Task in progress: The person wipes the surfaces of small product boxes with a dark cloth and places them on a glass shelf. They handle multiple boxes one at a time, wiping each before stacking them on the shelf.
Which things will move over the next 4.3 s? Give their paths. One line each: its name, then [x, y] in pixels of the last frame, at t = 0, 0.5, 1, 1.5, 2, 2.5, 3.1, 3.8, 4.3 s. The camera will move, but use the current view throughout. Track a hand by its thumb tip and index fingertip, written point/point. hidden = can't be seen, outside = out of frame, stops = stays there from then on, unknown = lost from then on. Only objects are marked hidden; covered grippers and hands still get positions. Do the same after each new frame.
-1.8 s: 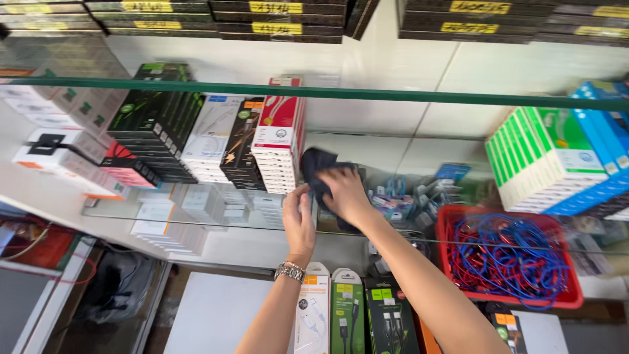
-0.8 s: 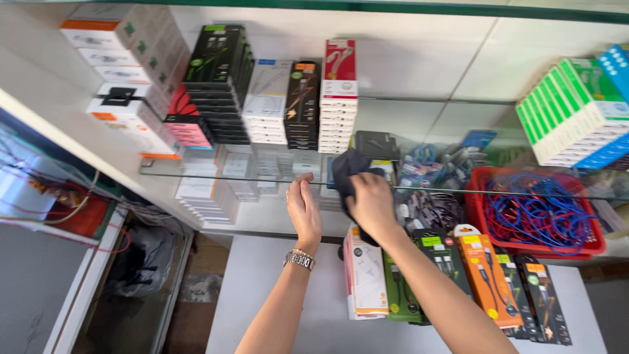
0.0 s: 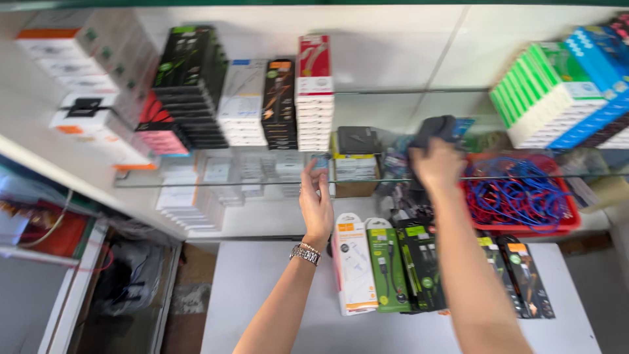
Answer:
dark grey cloth: [432, 140] [454, 123] [481, 84] [456, 151] [380, 150] [356, 158] [227, 175] [416, 147] [481, 144]
left hand: [323, 176]/[316, 161] [421, 155]/[416, 141] [448, 150]/[431, 131] [431, 150]/[420, 136] [357, 170]/[345, 158] [314, 172]/[304, 161] [248, 190]/[235, 181] [392, 161]/[389, 148] [458, 160]/[444, 142]
right hand: [413, 152]/[429, 149] [435, 156]/[441, 137] [470, 97]/[477, 81] [444, 174]/[446, 152] [389, 170]/[383, 149] [353, 184]/[353, 159] [253, 198]/[238, 176] [418, 163]/[419, 144] [474, 166]/[483, 146]

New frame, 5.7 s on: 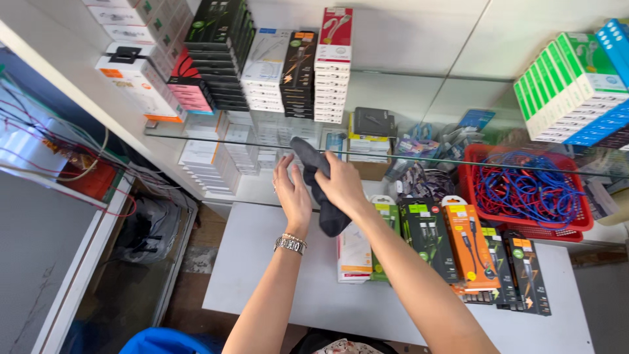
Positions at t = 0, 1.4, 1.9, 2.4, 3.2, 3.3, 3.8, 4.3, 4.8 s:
dark grey cloth: [319, 185] [319, 264] [319, 264] [308, 246] [277, 206] [304, 193] [312, 169] [351, 180] [379, 192]
white and orange cable box: [356, 246] [371, 240] [355, 229] [248, 232] [248, 200] [262, 207] [289, 204] [293, 238] [310, 289]
left hand: [295, 166]/[293, 157] [356, 240]/[355, 233] [340, 232]/[338, 228] [255, 226]/[249, 214] [252, 194]/[274, 188] [264, 199]/[274, 189] [294, 212]/[289, 196] [294, 232]/[281, 217] [332, 220]/[323, 214]
right hand: [317, 172]/[325, 156] [376, 249]/[385, 239] [362, 247]/[364, 229] [304, 269]/[302, 240] [282, 216]/[285, 191] [304, 187]/[313, 173] [315, 168]/[323, 155] [358, 176]/[362, 163] [395, 191]/[392, 181]

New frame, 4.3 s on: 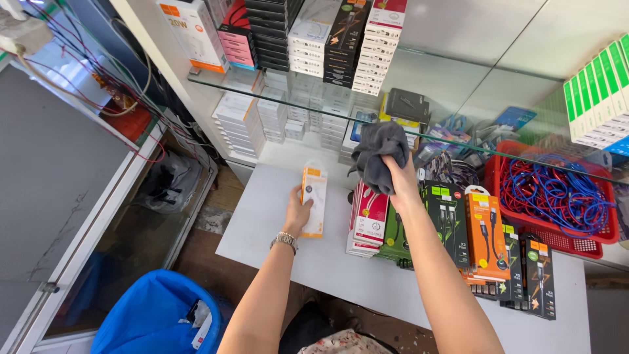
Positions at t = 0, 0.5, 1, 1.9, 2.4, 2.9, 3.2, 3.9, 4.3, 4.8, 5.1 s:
dark grey cloth: [380, 154] [405, 172] [397, 190] [388, 169] [358, 189] [393, 178] [398, 179] [429, 197] [379, 186] [402, 168] [395, 167]
white and orange cable box: [313, 202] [323, 252] [323, 252] [323, 252] [323, 252] [323, 252] [323, 252] hidden hidden hidden hidden
red and white cable box: [371, 212] [371, 212] [354, 196] [371, 204] [345, 189] [318, 216] [321, 215] [348, 236] stops
red and white cable box: hidden hidden [378, 228] [378, 228] [378, 228] [378, 228] [378, 228] [376, 207] [366, 201] [374, 190] [380, 195]
left hand: [312, 202]/[302, 186] [351, 197]/[343, 191] [348, 188]/[352, 182] [359, 205]/[362, 194] [324, 172]/[326, 158] [309, 200]/[302, 191] [313, 204]/[307, 196] [365, 202]/[355, 198] [356, 170]/[371, 169] [364, 197]/[362, 177] [370, 204]/[371, 185]
right hand: [386, 154]/[392, 143] [420, 175]/[419, 166] [390, 197]/[404, 173] [382, 168]/[394, 158] [349, 192]/[361, 165] [393, 181]/[405, 169] [401, 185]/[408, 174] [443, 193]/[439, 183] [363, 213]/[370, 180] [397, 168]/[405, 155] [394, 167]/[401, 155]

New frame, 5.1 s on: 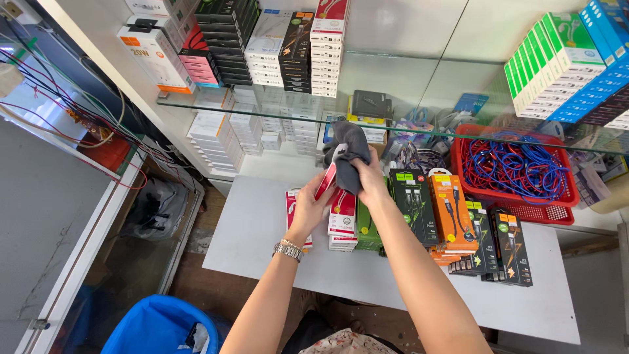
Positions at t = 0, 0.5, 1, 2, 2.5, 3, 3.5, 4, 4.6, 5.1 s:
dark grey cloth: [349, 153] [328, 183] [331, 172] [370, 172] [356, 179] [367, 166] [352, 168] [351, 191] [370, 167] [375, 169]
red and white cable box: [329, 175] [294, 169] [301, 177] [292, 212] [292, 212] [292, 212] [292, 212] [292, 212] [292, 212] hidden
red and white cable box: [342, 211] [342, 211] [342, 211] [342, 211] [330, 177] [334, 182] [336, 175] [308, 156] [290, 195] [299, 212]
left hand: [332, 190]/[331, 173] [288, 164]/[285, 158] [294, 175]/[299, 170] [332, 196]/[319, 191] [334, 176]/[336, 170] [336, 169]/[333, 159] [335, 186]/[340, 159] [301, 152]/[297, 138] [282, 181]/[277, 177] [296, 199]/[276, 183]
right hand: [352, 156]/[358, 145] [334, 192]/[333, 170] [339, 179]/[341, 156] [373, 163]/[384, 159] [356, 180]/[363, 161] [362, 160]/[373, 142] [353, 164]/[364, 148] [349, 187]/[354, 170] [372, 163]/[380, 152] [380, 167]/[385, 161]

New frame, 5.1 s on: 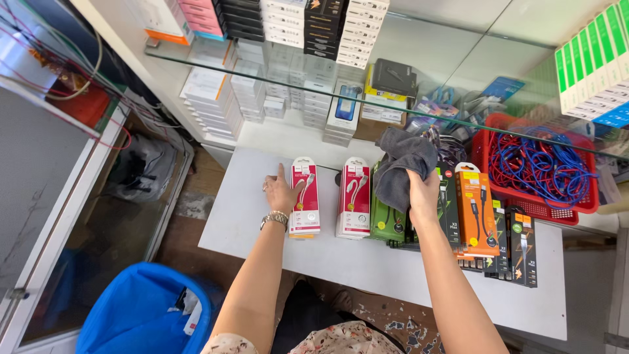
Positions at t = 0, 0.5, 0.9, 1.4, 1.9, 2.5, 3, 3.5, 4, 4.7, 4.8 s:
dark grey cloth: [403, 165] [421, 176] [383, 167] [386, 164] [366, 194] [381, 170] [402, 166] [414, 174] [395, 170] [384, 170] [366, 173]
red and white cable box: [356, 197] [357, 197] [373, 186] [384, 196] [331, 178] [321, 179] [308, 193] stops
red and white cable box: hidden hidden [377, 233] [377, 233] [377, 233] [377, 233] [377, 233] [362, 200] [388, 165] [374, 223] [365, 224]
left hand: [303, 184]/[282, 164] [358, 193]/[340, 181] [363, 190]/[362, 165] [360, 196]/[358, 181] [310, 157]/[305, 145] [302, 157]/[300, 149] [311, 178]/[291, 162] [362, 194]/[339, 173] [367, 181]/[366, 169] [357, 199]/[354, 190] [349, 184]/[350, 181]
right hand: [411, 164]/[415, 157] [428, 175]/[434, 166] [383, 168]/[394, 150] [382, 165]/[386, 152] [359, 192]/[363, 180] [384, 169]/[395, 153] [401, 160]/[413, 144] [418, 172]/[427, 161] [402, 164]/[405, 152] [380, 164]/[377, 156] [366, 176]/[363, 167]

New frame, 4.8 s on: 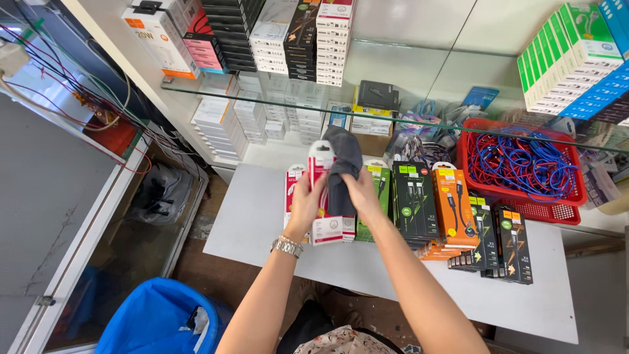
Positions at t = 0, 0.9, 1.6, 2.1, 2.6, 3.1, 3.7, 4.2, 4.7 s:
dark grey cloth: [344, 169] [336, 204] [344, 207] [366, 191] [379, 190] [384, 192] [353, 178] [358, 176] [383, 173]
red and white cable box: [323, 193] [301, 180] [315, 179] [294, 193] [298, 198] stops
red and white cable box: [348, 227] [348, 227] [348, 227] [348, 227] [348, 227] [347, 203] [342, 168] [340, 187] [352, 198]
left hand: [325, 175]/[328, 174] [275, 154]/[297, 151] [297, 161]/[300, 158] [290, 177]/[280, 166] [347, 190]/[335, 172] [350, 196]/[337, 181] [337, 185]/[338, 172] [346, 191]/[343, 176] [356, 193]/[349, 170]
right hand: [344, 171]/[342, 164] [347, 216]/[344, 190] [348, 200]/[348, 181] [376, 168]/[379, 159] [394, 169]/[398, 160] [400, 174]/[405, 165] [357, 167]/[366, 151] [361, 174]/[372, 152] [380, 166]/[375, 158]

